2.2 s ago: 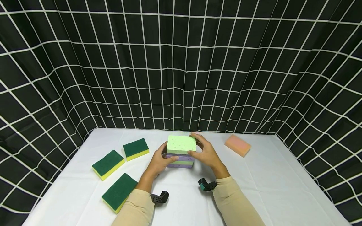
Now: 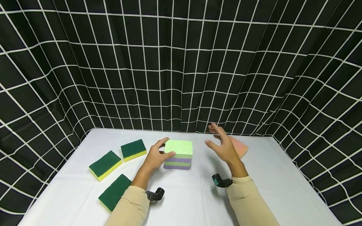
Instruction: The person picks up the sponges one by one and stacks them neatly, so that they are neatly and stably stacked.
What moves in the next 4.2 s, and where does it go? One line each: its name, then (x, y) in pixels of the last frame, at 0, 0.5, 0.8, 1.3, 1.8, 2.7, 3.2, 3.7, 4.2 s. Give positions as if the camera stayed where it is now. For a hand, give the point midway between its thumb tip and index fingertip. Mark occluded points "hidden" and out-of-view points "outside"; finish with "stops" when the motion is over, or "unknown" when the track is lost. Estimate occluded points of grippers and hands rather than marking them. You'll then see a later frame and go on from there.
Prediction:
pink-orange sponge: (239, 148) (239, 148) (239, 148) (239, 148) (239, 148) (239, 145) (242, 134) (239, 125) (230, 123)
right hand: (213, 132) (248, 113) (262, 110) (260, 126) (251, 142) (250, 147) (254, 136) (252, 128) (245, 125)

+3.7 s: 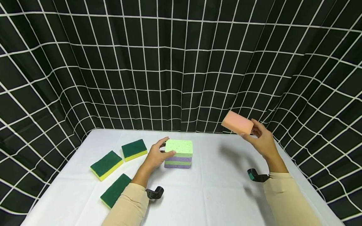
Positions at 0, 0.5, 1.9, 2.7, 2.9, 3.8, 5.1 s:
pink-orange sponge: (238, 124) (230, 121) (180, 134) (178, 142) stops
left hand: (175, 144) (175, 144) (176, 144) (175, 144) (175, 145) (174, 145) (93, 145)
right hand: (251, 126) (244, 124) (194, 134) (191, 141) stops

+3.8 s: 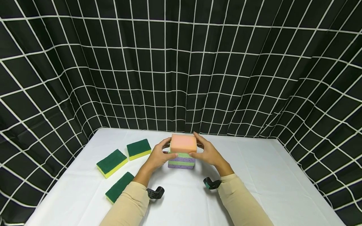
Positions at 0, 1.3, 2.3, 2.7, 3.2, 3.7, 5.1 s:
green and yellow scouring sponge: (120, 188) (120, 188) (120, 188) (124, 189) (122, 182) (131, 150) (175, 131)
left hand: (178, 145) (101, 142) (115, 183) (122, 190) (119, 184) (128, 154) (170, 129)

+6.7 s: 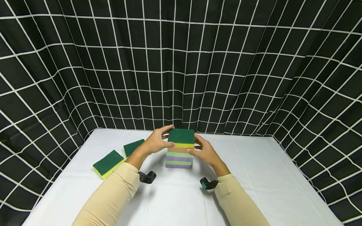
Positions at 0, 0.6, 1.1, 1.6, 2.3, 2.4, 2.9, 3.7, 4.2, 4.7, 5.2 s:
left hand: (178, 134) (178, 134) (179, 134) (176, 133) (150, 117) (143, 116) (109, 124) (100, 146) (105, 155) (105, 163) (103, 168)
right hand: (192, 141) (197, 137) (196, 132) (193, 134) stops

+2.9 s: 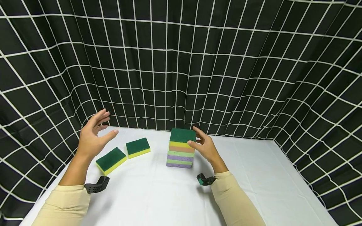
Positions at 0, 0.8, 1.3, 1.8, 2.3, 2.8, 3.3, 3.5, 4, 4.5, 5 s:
green and yellow scouring sponge: (111, 161) (111, 161) (111, 161) (111, 160) (111, 160) (112, 153) (126, 136) (133, 132) (150, 124) (167, 121) (180, 125)
left hand: (114, 121) (104, 142) (109, 152) (108, 159) (106, 164) (106, 155) (119, 138) (127, 134) (144, 125) (162, 121) (175, 122)

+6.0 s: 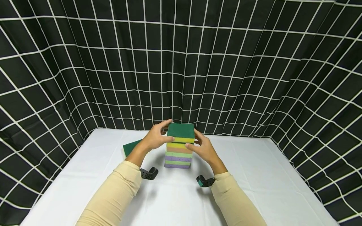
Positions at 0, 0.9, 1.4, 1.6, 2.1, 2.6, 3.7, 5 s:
green and yellow scouring sponge: (131, 148) (131, 148) (131, 148) (131, 148) (131, 148) (131, 148) (134, 149) (122, 129)
left hand: (177, 129) (174, 127) (161, 119) (150, 115) (124, 120) (126, 134) (130, 151) (121, 129)
right hand: (192, 135) (192, 128) stops

